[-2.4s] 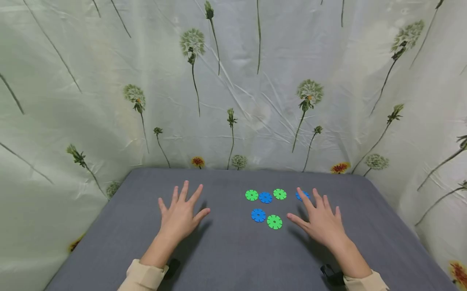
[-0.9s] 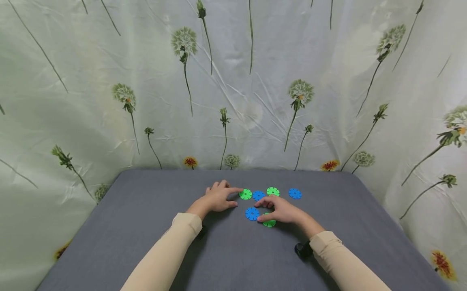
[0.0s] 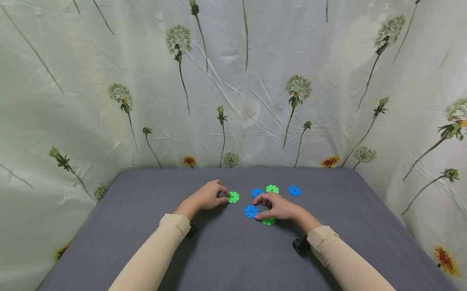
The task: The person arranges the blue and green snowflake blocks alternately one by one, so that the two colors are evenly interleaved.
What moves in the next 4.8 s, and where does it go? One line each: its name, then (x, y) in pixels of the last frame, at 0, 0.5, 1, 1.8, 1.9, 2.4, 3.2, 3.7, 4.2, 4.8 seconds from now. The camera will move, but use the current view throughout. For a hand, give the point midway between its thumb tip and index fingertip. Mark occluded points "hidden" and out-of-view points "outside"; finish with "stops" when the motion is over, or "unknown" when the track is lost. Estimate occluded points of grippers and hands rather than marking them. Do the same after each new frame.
green snowflake block: (233, 197) (233, 197) (233, 196) (232, 197) (232, 196) (232, 197) (228, 196) (228, 196) (224, 197) (197, 194)
left hand: (227, 201) (234, 196) (235, 198) (231, 198) (231, 198) (231, 199) (229, 199) (229, 199) (225, 201) (197, 197)

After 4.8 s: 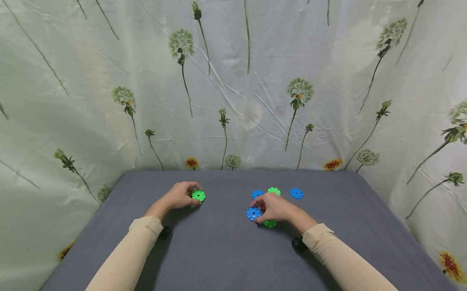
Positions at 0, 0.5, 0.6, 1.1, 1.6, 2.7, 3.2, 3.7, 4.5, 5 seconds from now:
blue snowflake block: (254, 213) (254, 214) (254, 214) (253, 214) (252, 214) (234, 200) (226, 195) (219, 194) (210, 194) (209, 195)
right hand: (251, 217) (251, 217) (251, 217) (250, 217) (250, 217) (231, 203) (223, 197) (215, 196) (207, 196) (204, 196)

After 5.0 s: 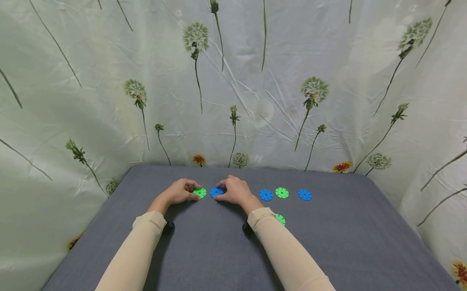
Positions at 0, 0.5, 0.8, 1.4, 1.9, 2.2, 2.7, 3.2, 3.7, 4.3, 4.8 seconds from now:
left hand: (198, 195) (198, 195) (199, 195) (198, 195) (198, 195) (199, 194) (201, 192) (211, 192) (214, 194) stops
right hand: (212, 194) (211, 194) (211, 194) (211, 194) (211, 194) (212, 193) (224, 194) (251, 202) (272, 218) (273, 222) (274, 223)

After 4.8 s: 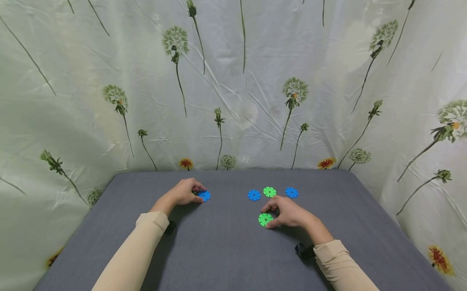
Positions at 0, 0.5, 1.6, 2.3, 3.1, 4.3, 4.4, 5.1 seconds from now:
green snowflake block: (266, 219) (266, 219) (268, 220) (244, 197) (228, 196) (223, 196) stops
right hand: (262, 222) (262, 223) (267, 224) (242, 201) (225, 198) (223, 197) (228, 196) (250, 200)

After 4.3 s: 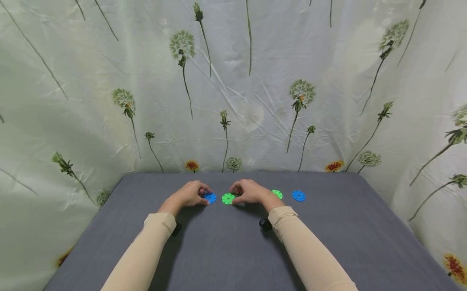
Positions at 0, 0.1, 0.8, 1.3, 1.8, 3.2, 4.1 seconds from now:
blue snowflake block: (260, 199) (260, 199) (261, 200) (263, 202) (267, 205) (273, 216) (272, 213)
left hand: (209, 200) (208, 200) (209, 199) (212, 198) (220, 200) (226, 201) (226, 201)
right hand: (229, 199) (234, 199) (256, 203) (259, 205) (263, 208) (269, 220) (267, 216)

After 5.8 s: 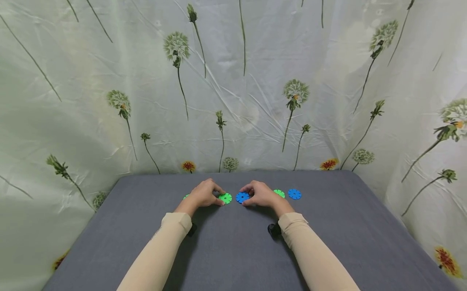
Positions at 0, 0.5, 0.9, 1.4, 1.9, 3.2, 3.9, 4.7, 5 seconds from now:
green snowflake block: (279, 194) (279, 194) (279, 194) (279, 194) (279, 194) (279, 195) (286, 199) stops
left hand: (223, 200) (223, 200) (223, 200) (223, 201) (223, 201) (242, 199) stops
right hand: (239, 199) (237, 199) (237, 199) (237, 199) (238, 198) (275, 198) (283, 203) stops

